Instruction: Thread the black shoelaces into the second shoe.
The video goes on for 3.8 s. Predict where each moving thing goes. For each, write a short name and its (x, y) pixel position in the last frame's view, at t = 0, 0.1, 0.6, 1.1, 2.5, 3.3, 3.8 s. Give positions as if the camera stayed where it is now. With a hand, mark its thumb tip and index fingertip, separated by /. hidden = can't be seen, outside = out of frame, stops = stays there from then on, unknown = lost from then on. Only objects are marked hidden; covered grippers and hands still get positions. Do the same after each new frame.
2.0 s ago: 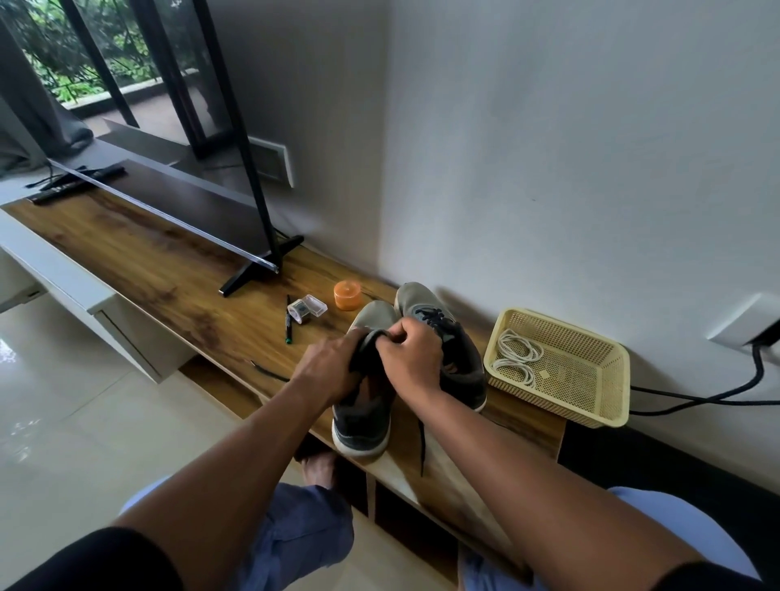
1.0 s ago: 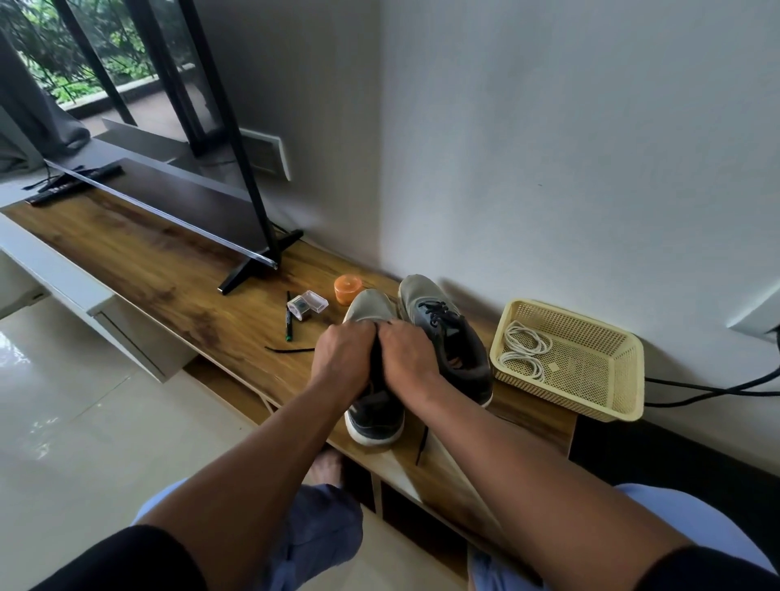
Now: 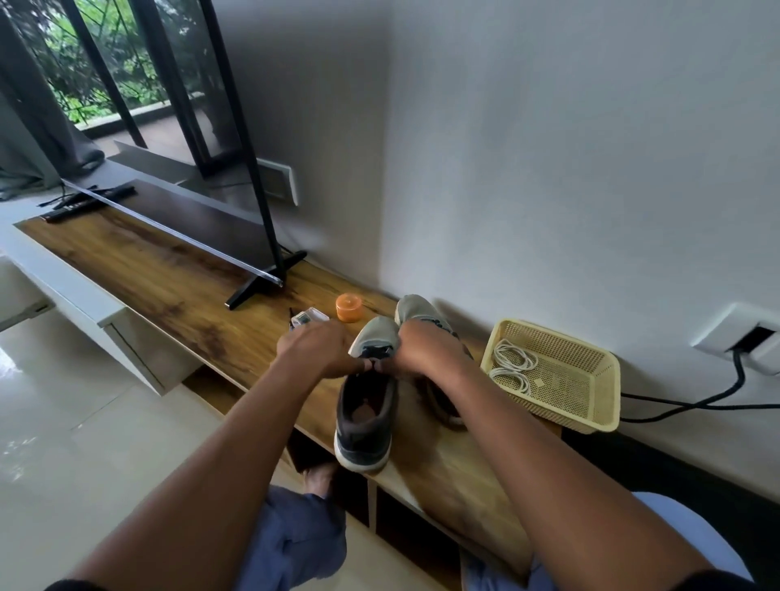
black shoelace: (374, 355) (372, 352) (377, 326) (379, 314) (386, 334) (390, 301) (387, 290)
left hand: (370, 362)/(336, 357) (358, 330)/(335, 340) (373, 258)/(371, 248) (363, 235)/(376, 241) (391, 274)/(397, 281) (408, 384)/(402, 365) (403, 374)/(399, 353)
right hand: (377, 359)/(398, 350) (375, 339)/(399, 333) (373, 264)/(376, 270) (391, 258)/(393, 246) (386, 256)/(385, 254) (394, 226)/(391, 234) (395, 206)/(392, 209)

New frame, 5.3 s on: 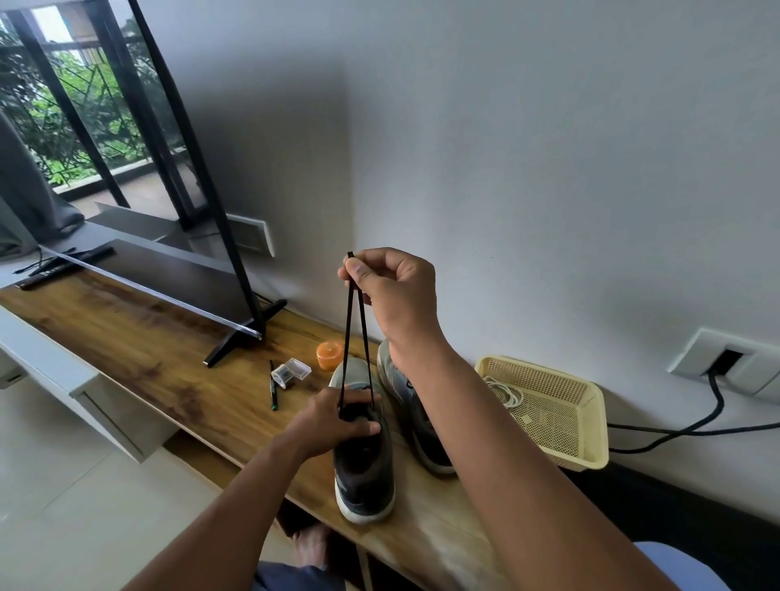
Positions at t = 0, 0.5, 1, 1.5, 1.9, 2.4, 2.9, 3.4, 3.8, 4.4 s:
black shoelace: (356, 341) (361, 345) (354, 346) (362, 347) (359, 355) (353, 347) (361, 382) (357, 397) (363, 409) (366, 401)
left hand: (379, 428)/(379, 394) (368, 449)/(374, 444) (370, 485)/(376, 441) (372, 470)/(377, 448) (342, 364)/(329, 343) (379, 363)/(370, 364) (351, 376)/(355, 375) (352, 402)/(349, 395) (342, 458)/(374, 448) (369, 445)/(362, 441)
right hand: (355, 266)/(350, 265) (363, 270)/(362, 272) (354, 265)/(351, 267) (356, 266)/(354, 266) (345, 281)/(344, 282) (347, 281)/(347, 282) (383, 412)/(382, 409) (363, 415)/(357, 386) (379, 437)/(359, 442) (388, 432)/(372, 429)

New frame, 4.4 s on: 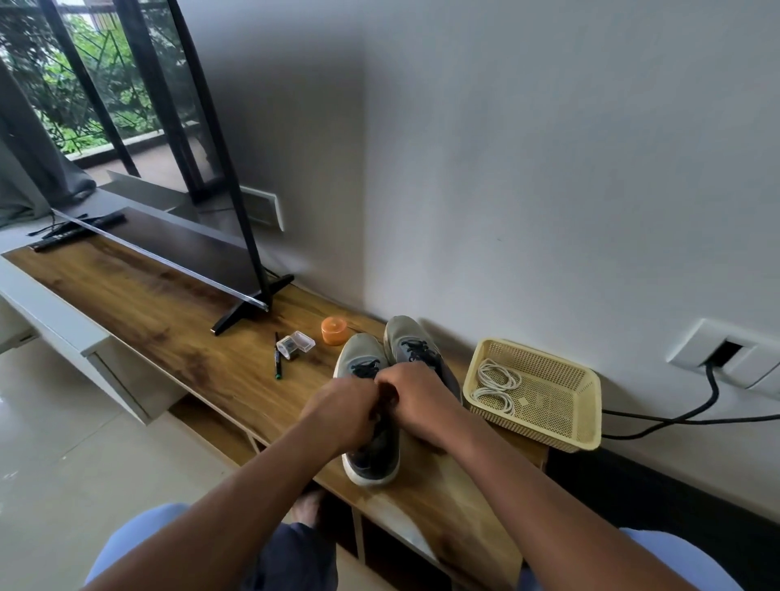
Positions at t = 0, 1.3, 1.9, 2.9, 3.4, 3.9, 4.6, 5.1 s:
gray sneaker: (369, 414) (365, 413) (363, 414) (359, 413) (356, 415) (362, 409) (359, 415) (380, 441)
gray sneaker: (423, 367) (423, 367) (423, 367) (423, 367) (423, 367) (430, 391) (434, 442) (485, 539)
black shoelace: (368, 372) (374, 373) (373, 373) (357, 375) (354, 382) (362, 381) (360, 388) (385, 405)
left hand: (369, 413)/(362, 410) (367, 384)/(370, 380) (359, 372)/(360, 376) (345, 389)/(352, 384) (344, 392)/(340, 379) (379, 446)/(366, 425) (373, 466)/(370, 452) (382, 461)/(388, 448)
right hand: (388, 402)/(373, 398) (372, 391)/(371, 368) (368, 382)/(371, 372) (370, 385)/(362, 385) (361, 381)/(364, 380) (433, 419)/(431, 403) (395, 472)/(400, 436) (402, 505)/(385, 461)

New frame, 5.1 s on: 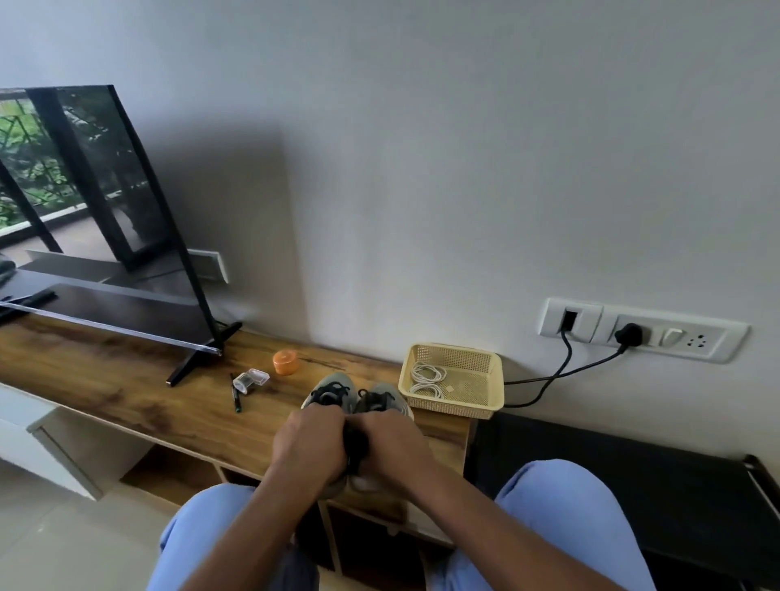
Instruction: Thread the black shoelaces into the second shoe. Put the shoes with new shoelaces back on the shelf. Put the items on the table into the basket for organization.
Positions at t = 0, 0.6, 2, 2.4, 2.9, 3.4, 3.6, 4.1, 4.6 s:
gray sneaker: (329, 420) (356, 416) (565, 438) (576, 466) (560, 475) (569, 467) (568, 457) (566, 433) (566, 433)
gray sneaker: (381, 420) (418, 429) (667, 461) (659, 481) (630, 481) (632, 476) (604, 435) stops
black shoelace: (330, 395) (366, 360) (592, 410) (600, 447) (576, 448) (583, 441) hidden hidden hidden
yellow plastic basket: (452, 379) (452, 379) (452, 379) (452, 379) (452, 379) (452, 379) (452, 379) (455, 387) (429, 387)
coiled white cord: (428, 373) (428, 373) (428, 373) (428, 373) (428, 373) (428, 373) (428, 373) (455, 395) (428, 397)
coiled white cord: (425, 390) (425, 390) (425, 390) (425, 390) (425, 390) (425, 390) (425, 390) (446, 410) (417, 411)
left hand: (333, 435)/(338, 427) (389, 418)/(390, 410) (646, 481)/(637, 472) (638, 511)/(638, 506) (609, 515)/(608, 517) (633, 487)/(625, 481) (604, 430)/(584, 431) (425, 384)/(417, 371) (396, 384)/(387, 378)
right hand: (352, 463)/(335, 435) (431, 442)/(384, 402) (689, 498)/(636, 454) (666, 533)/(643, 472) (643, 541)/(632, 503) (643, 500)/(648, 494) (596, 448)/(596, 445) (490, 382)/(489, 366) (466, 379)/(466, 373)

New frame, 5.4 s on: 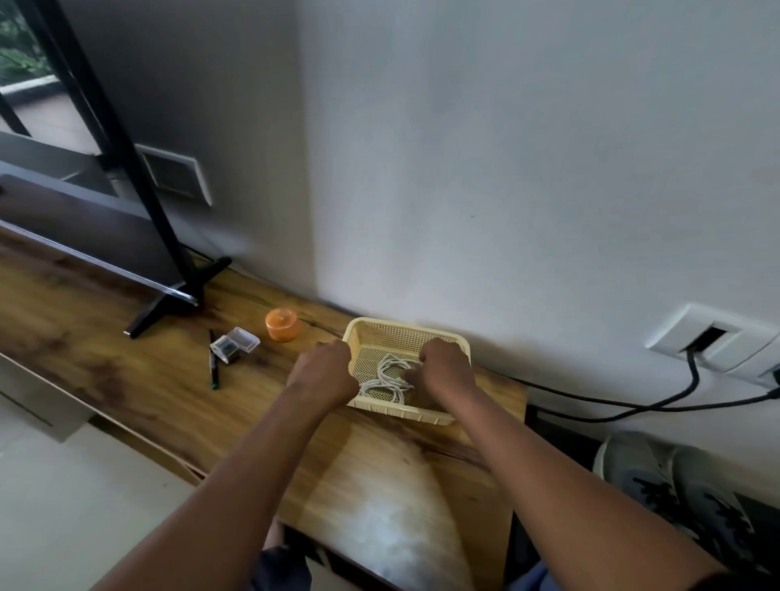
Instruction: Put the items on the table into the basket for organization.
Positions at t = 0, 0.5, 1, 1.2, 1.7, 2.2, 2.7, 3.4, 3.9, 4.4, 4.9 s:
small orange jar: (283, 323) (283, 323) (283, 323) (283, 323) (283, 323) (284, 323) (286, 320) (329, 320) (412, 328) (434, 362) (430, 360)
small round silvery container: (225, 350) (225, 350) (225, 350) (225, 350) (225, 350) hidden hidden (240, 343) (365, 353) (410, 369) (409, 371)
coiled white cord: (396, 369) (376, 360) stops
left hand: (348, 377)/(344, 358) (345, 374)/(347, 356) (346, 374)/(350, 360) (347, 375)/(350, 361) (338, 347)/(334, 332) (248, 347)/(228, 323) (229, 350)/(223, 335) (244, 350)/(243, 337) (376, 364)/(358, 358) (415, 379)/(405, 371) (416, 379)/(405, 365)
right hand: (404, 370)/(423, 370) (395, 368)/(399, 368) (399, 394)/(414, 387) (394, 399)/(402, 391) (367, 334)/(370, 337) (281, 334)/(277, 300) (280, 333)/(276, 307) (322, 337)/(321, 298) (398, 345)/(400, 311) (431, 373)/(444, 349) (429, 362)/(439, 343)

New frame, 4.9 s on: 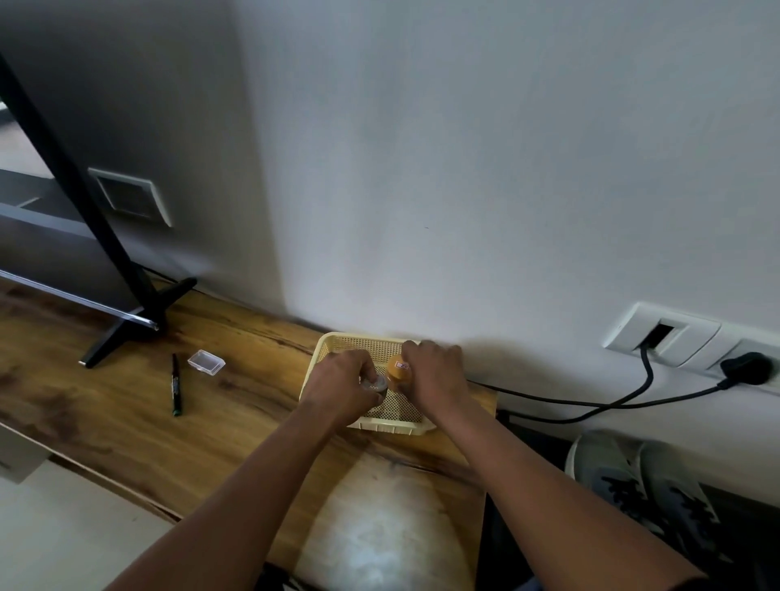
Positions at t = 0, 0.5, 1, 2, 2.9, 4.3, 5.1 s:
small round silvery container: (377, 384) (396, 391) (399, 395) (403, 404) stops
small clear plastic box: (206, 362) (206, 362) (206, 362) (196, 361) (373, 364) hidden hidden
black pen with green tip: (175, 385) (175, 385) (175, 385) (175, 378) (322, 371) (381, 359) hidden
left hand: (382, 392)/(371, 379) (403, 402)/(397, 353) (290, 354)/(295, 338) (170, 392)/(158, 396) (322, 383)/(321, 388) (382, 368)/(379, 376) (398, 417)/(381, 414)
right hand: (397, 373)/(406, 354) (390, 397)/(401, 394) (387, 396)/(397, 379) (204, 365)/(208, 353) (368, 363)/(368, 361) (379, 351)/(390, 363) (419, 386)/(420, 372)

